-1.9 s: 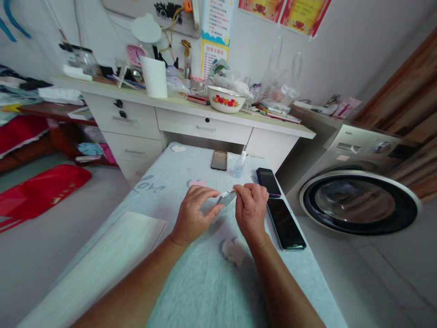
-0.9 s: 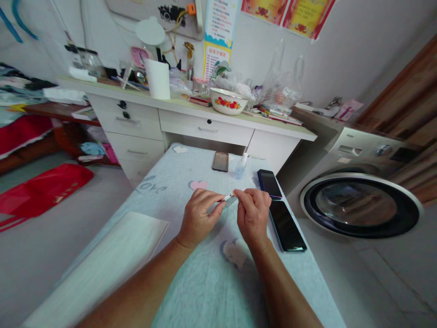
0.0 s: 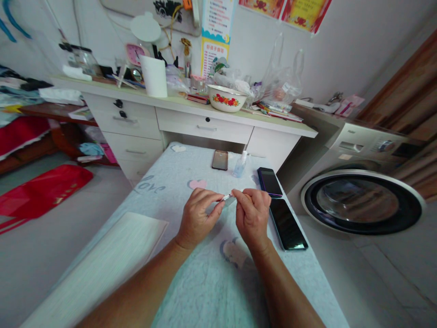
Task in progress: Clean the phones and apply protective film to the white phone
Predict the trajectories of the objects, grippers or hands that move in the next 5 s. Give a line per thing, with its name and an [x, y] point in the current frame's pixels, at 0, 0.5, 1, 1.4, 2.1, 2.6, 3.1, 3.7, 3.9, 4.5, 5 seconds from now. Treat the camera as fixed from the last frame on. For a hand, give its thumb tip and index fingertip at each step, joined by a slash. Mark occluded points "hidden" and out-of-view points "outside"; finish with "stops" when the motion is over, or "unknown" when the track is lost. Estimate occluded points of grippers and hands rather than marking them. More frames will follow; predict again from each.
right hand: [241, 199]/[234, 192] [238, 202]/[231, 193] [233, 204]/[225, 195] [247, 197]/[239, 191] [232, 205]/[225, 196] [239, 202]/[231, 194] [233, 206]/[225, 196] [238, 204]/[230, 195] [233, 206]/[226, 196] [243, 202]/[235, 193] [245, 196]/[239, 190]

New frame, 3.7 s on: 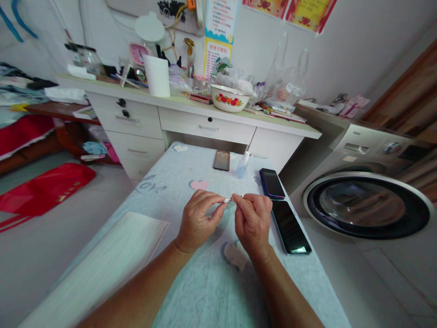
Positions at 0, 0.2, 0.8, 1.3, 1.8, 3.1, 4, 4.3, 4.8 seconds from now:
white phone: [229, 203] [227, 203] [230, 202] [230, 200] [228, 199] [227, 200] [227, 208] [227, 208] [221, 210]
left hand: [222, 205]/[226, 203] [222, 205]/[225, 202] [221, 204]/[224, 202] [218, 202]/[220, 200] [216, 201]/[217, 198] [215, 200]/[215, 197] [212, 215]/[214, 215] [215, 215]/[216, 213] [217, 211]/[217, 211]
right hand: [240, 206]/[233, 197] [235, 208]/[228, 198] [246, 203]/[238, 194] [248, 198]/[242, 192] [240, 199]/[236, 195] [239, 200]/[234, 198] [239, 201]/[232, 199] [237, 202]/[231, 201] [224, 207]/[219, 205]

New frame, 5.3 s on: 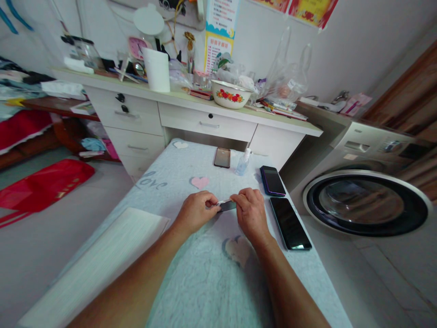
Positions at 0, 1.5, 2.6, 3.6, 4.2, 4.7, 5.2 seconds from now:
white phone: [227, 205] [231, 204] [219, 207] [226, 205] [221, 207] [229, 204] [230, 203]
right hand: [234, 200]/[229, 200] [247, 196]/[241, 195] [218, 204]/[213, 200] [230, 201]/[225, 198] [222, 202]/[216, 199] [241, 197]/[236, 197] [247, 196]/[241, 196]

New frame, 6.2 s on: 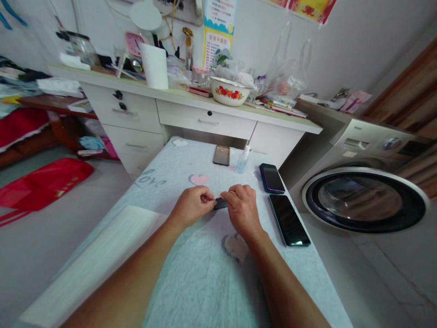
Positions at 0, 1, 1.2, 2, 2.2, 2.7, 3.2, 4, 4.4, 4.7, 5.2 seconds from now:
white phone: [223, 203] [226, 200] [225, 201] [215, 205] [213, 206] [223, 202] stops
right hand: [225, 198]/[220, 195] [244, 192]/[238, 192] [236, 194]/[231, 194] [215, 200]/[209, 197] [212, 201]/[204, 195] [228, 196]/[223, 194] [247, 191]/[243, 190] [247, 197]/[242, 203] [247, 192]/[243, 189] [246, 196]/[241, 196] [245, 200]/[241, 206]

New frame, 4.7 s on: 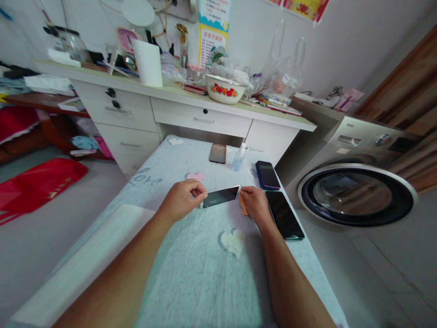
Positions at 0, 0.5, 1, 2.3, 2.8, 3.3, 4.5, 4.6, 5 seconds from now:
right hand: [242, 193]/[237, 193] [241, 197]/[238, 203] [243, 187]/[239, 186] [243, 187]/[238, 186] [242, 196]/[239, 205] unknown

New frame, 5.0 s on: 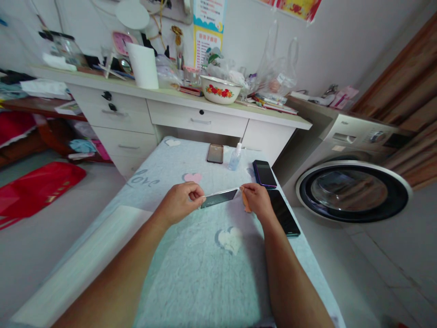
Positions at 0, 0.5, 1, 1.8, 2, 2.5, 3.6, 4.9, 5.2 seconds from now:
white phone: [218, 199] [223, 207] [223, 213] [218, 209] [216, 207] [215, 207] [206, 210] stops
small orange cleaning cloth: [246, 201] [246, 200] [243, 201] [237, 201] [232, 193] hidden hidden hidden hidden
left hand: [204, 198]/[203, 201] [205, 217]/[206, 219] [208, 230]/[207, 232] [207, 225]/[202, 206] stops
right hand: [243, 191]/[239, 192] [242, 187]/[240, 187] [239, 188]/[237, 190] [237, 193]/[234, 195] [234, 192]/[232, 192] [228, 198]/[223, 200] [209, 207]/[205, 210] [206, 218]/[204, 222] [206, 213]/[203, 215]

